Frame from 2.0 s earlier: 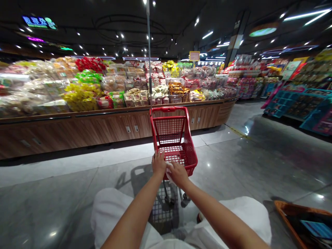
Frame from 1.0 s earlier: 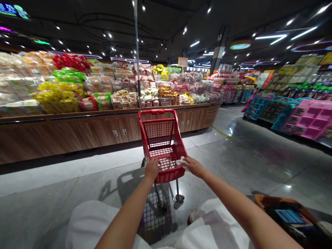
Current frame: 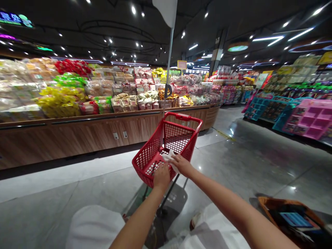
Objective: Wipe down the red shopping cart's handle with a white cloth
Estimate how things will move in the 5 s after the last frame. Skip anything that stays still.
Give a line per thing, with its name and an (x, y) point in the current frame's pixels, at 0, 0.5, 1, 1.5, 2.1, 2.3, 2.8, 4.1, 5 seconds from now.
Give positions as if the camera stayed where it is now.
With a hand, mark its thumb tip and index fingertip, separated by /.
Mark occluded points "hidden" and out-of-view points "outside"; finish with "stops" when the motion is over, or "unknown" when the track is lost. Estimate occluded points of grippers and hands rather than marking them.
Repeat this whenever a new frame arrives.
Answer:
red shopping cart: (166, 148) (173, 149) (175, 150) (174, 151) (170, 150) (169, 151) (170, 150) (168, 152) (157, 148)
white cloth: (169, 159) (169, 161) (194, 147) (178, 159) (173, 151) (192, 142) (164, 153) (201, 139) (187, 141)
left hand: (168, 169)/(169, 163) (166, 167)/(164, 160) (162, 167)/(161, 157) (155, 166)/(156, 159) (164, 165)/(162, 152) (161, 167)/(159, 151) (163, 170)/(160, 152) (159, 172)/(159, 152) (179, 151)/(175, 139)
right hand: (174, 165)/(168, 161) (172, 164)/(166, 158) (194, 151)/(190, 149) (181, 158)/(175, 155) (175, 153)/(171, 150) (193, 145)/(190, 142) (166, 156)/(163, 151) (202, 142)/(198, 139) (189, 145)/(186, 143)

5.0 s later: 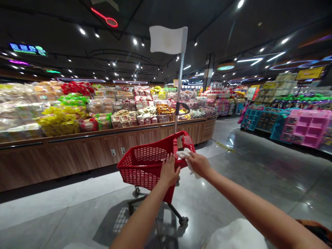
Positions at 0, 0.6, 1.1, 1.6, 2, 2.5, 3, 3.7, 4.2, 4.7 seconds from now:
red shopping cart: (156, 165) (147, 168) (144, 170) (141, 171) (143, 168) (144, 167) (139, 171) (138, 170) (139, 170) (145, 173)
white cloth: (186, 157) (174, 160) (166, 155) (161, 157) (170, 158) (171, 153) (168, 178) (166, 174) (169, 159) (164, 178)
left hand: (179, 168)/(175, 155) (176, 168)/(173, 166) (168, 170)/(166, 166) (158, 173)/(157, 170) (149, 174)/(150, 170) (128, 167)/(132, 168) (158, 160)/(156, 155) (154, 162)/(152, 165) (144, 167)/(143, 172) (136, 167)/(139, 165)
right hand: (188, 161)/(185, 159) (179, 165)/(171, 160) (166, 161)/(162, 156) (162, 161)/(157, 159) (167, 150)/(165, 149) (171, 151)/(167, 150) (164, 166)/(160, 165) (168, 166)/(162, 165) (173, 152)/(169, 148) (156, 161)/(154, 160)

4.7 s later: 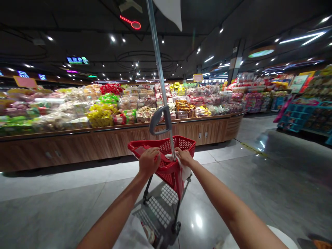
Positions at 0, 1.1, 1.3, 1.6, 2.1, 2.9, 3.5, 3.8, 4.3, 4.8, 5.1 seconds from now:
red shopping cart: (166, 160) (181, 165) stops
white cloth: (183, 167) (181, 174) (175, 177) (184, 174) (174, 174) (179, 177) (170, 173) (191, 177) (190, 176) (175, 175) (198, 179)
left hand: (160, 154)/(162, 152) (166, 163)/(165, 150) (172, 163)/(171, 153) (167, 161)/(167, 162) (168, 160)/(167, 163) (164, 160)/(163, 163) (165, 160)/(165, 164) (168, 162)/(166, 165) (170, 161)/(168, 164) (170, 161)/(168, 164) (166, 161)/(165, 164)
right hand: (175, 152)/(174, 151) (179, 168)/(178, 163) (171, 167)/(169, 161) (184, 170)/(183, 167) (173, 167)/(173, 165) (178, 170)/(178, 168) (169, 168)/(167, 164) (190, 172)/(188, 168) (190, 171)/(188, 167) (174, 167)/(173, 164) (197, 173)/(197, 170)

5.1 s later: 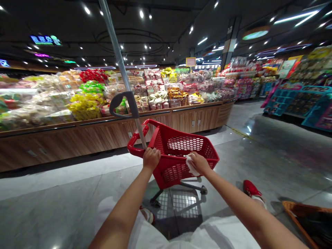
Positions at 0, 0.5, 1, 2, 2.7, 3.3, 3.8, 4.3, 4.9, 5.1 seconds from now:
red shopping cart: (175, 153) (174, 153) (178, 154) (171, 153) (168, 151) (166, 150) (165, 148) (160, 146) (164, 145) (164, 147)
white cloth: (191, 165) (176, 168) (164, 166) (189, 169) (190, 170) (174, 169) (195, 171) (172, 165) (181, 167) (187, 162)
left hand: (159, 151)/(159, 154) (156, 152)/(156, 156) (159, 152)/(160, 155) (173, 157)/(172, 159) (170, 158)/(168, 159) (167, 157)/(165, 159) (163, 153)/(162, 150) (166, 159)/(167, 153) (168, 164)/(170, 158) (170, 164)/(172, 159)
right hand: (190, 160)/(190, 157) (175, 161)/(176, 159) (163, 158)/(163, 155) (189, 166)/(188, 162) (189, 167)/(189, 164) (173, 164)/(173, 161) (195, 166)/(195, 166) (174, 172)/(170, 166) (183, 170)/(178, 164) (190, 165)/(185, 161)

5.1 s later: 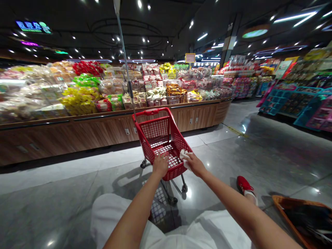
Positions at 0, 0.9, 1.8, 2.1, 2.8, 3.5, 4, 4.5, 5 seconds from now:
red shopping cart: (162, 143) (164, 144) (165, 143) (165, 143) (164, 142) (167, 142) (176, 142) (179, 141) (181, 138)
white cloth: (185, 158) (170, 170) (186, 158) (173, 167) (174, 167) (173, 165) (182, 159) (180, 164) (173, 161)
left hand: (167, 160)/(169, 156) (168, 163)/(170, 156) (166, 161)/(170, 158) (169, 162)/(171, 162) (166, 165)/(169, 164) (160, 158)/(160, 152) (176, 160)/(174, 164) (177, 162)/(175, 164) (170, 157)/(170, 155)
right hand: (187, 161)/(182, 157) (171, 172)/(167, 167) (189, 161)/(184, 158) (175, 170)/(170, 164) (175, 170)/(171, 165) (174, 169)/(170, 163) (188, 163)/(181, 161) (182, 170)/(176, 164) (174, 165)/(171, 157)

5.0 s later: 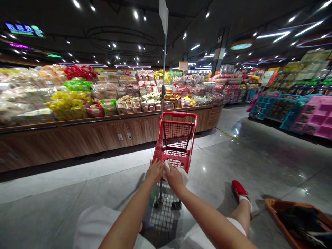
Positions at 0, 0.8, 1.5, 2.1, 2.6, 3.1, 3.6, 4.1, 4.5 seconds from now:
white cloth: (167, 169) (173, 183) (168, 178) (166, 175) (184, 179) (176, 180) (177, 181) (172, 179) (168, 177)
left hand: (163, 165)/(164, 162) (168, 171)/(165, 165) (169, 172)/(163, 169) (167, 170)/(163, 173) (166, 169)/(164, 173) (166, 170)/(165, 170) stops
right hand: (168, 172)/(165, 165) (174, 164)/(174, 166) (167, 180)/(165, 166) (163, 175)/(163, 173) (167, 177)/(166, 173) (176, 179)/(176, 175) (178, 181)/(176, 175) (173, 179)/(173, 174) (170, 178)/(169, 172)

